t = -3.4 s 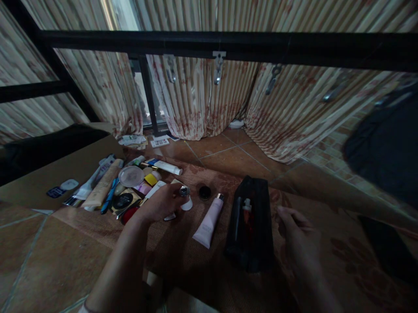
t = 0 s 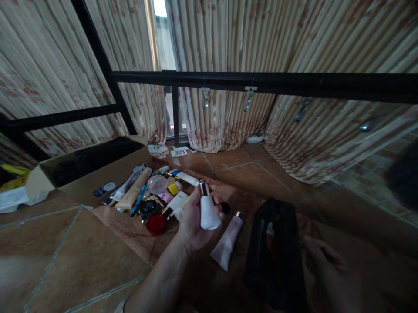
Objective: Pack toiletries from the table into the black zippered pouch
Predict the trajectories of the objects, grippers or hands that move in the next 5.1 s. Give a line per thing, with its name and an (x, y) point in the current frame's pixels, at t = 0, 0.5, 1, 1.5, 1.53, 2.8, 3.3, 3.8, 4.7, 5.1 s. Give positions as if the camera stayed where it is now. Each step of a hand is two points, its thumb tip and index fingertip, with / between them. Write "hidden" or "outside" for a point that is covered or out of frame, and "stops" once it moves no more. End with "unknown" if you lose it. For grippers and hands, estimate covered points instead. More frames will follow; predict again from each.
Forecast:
white bottle with silver cap: (208, 210) (228, 234) (233, 232) (232, 230) (232, 230) (226, 221) (227, 214) (232, 208) (237, 208) (240, 208)
left hand: (200, 189)/(215, 191) (228, 206)/(246, 212) (232, 207)/(243, 211) (232, 206)/(243, 211) (232, 206)/(244, 211) (223, 207)/(230, 206) (223, 210)/(228, 204) (233, 213)/(236, 202) (236, 212)/(240, 202) (243, 215)/(243, 204)

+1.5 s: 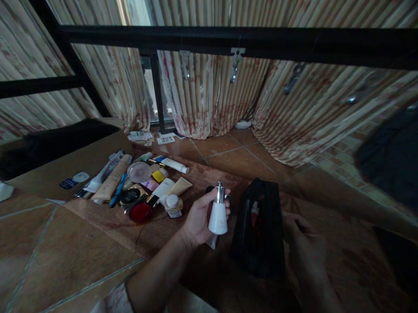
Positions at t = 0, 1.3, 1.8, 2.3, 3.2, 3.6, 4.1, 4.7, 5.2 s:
white bottle with silver cap: (218, 213) (212, 204) (213, 197) (218, 192) (223, 191) (226, 191) (226, 192) (225, 193) (222, 193)
left hand: (218, 189)/(230, 193) (209, 191)/(216, 189) (209, 194)/(214, 187) (219, 196)/(222, 185) (222, 195)/(226, 185) (229, 197)/(229, 186) (233, 199)/(230, 189) (232, 199)/(230, 189) (226, 196)/(227, 192)

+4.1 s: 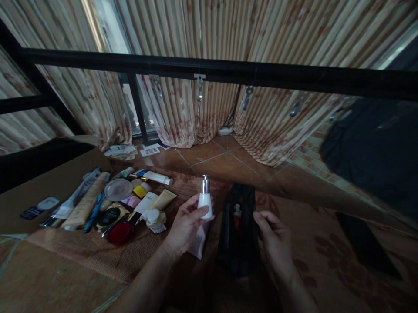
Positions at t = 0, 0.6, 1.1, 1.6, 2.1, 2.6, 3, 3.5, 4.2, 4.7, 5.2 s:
right hand: (254, 213)/(255, 226) (264, 210)/(262, 226) (267, 210)/(266, 231) (263, 211)/(268, 230) (261, 211)/(264, 230) (250, 222)/(264, 238) (254, 218)/(265, 233) (259, 214)/(266, 207) (261, 216)/(264, 207) (255, 217)/(249, 216) (257, 216)/(251, 213)

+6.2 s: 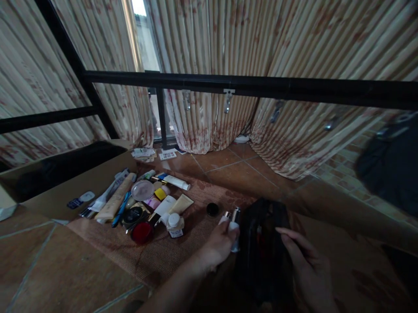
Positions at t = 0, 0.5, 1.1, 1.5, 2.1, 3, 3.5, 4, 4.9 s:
white bottle with silver cap: (234, 231) (222, 222) (221, 216) (226, 219) (226, 222) (222, 222) stops
pale pink tube: (222, 223) (199, 228) (195, 225) stops
small round black container: (212, 209) (205, 204) (199, 200) stops
left hand: (240, 229)/(240, 229) (229, 225)/(224, 220) (223, 211)/(224, 214) (225, 211)/(229, 213) (227, 209)/(232, 215) (219, 201)/(229, 215) (220, 201)/(229, 216) (218, 202)/(231, 215) (219, 209)/(230, 214)

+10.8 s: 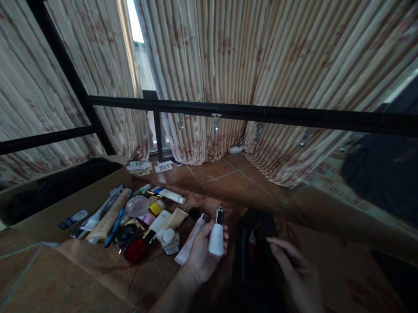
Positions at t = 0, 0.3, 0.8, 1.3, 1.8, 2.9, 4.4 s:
white bottle with silver cap: (217, 236) (218, 237) (219, 240) (218, 237) (215, 232) (282, 251) (241, 230)
left hand: (216, 221)/(225, 228) (219, 222)/(223, 229) (218, 222)/(228, 228) (215, 219)/(224, 226) (214, 218)/(220, 222) (289, 235)/(279, 232) (250, 223)/(244, 223)
right hand: (272, 247)/(267, 243) (271, 247)/(266, 242) (271, 248)/(266, 243) (271, 246)/(265, 241) (274, 265)/(271, 248) (273, 260)/(267, 247) (281, 238)/(279, 231)

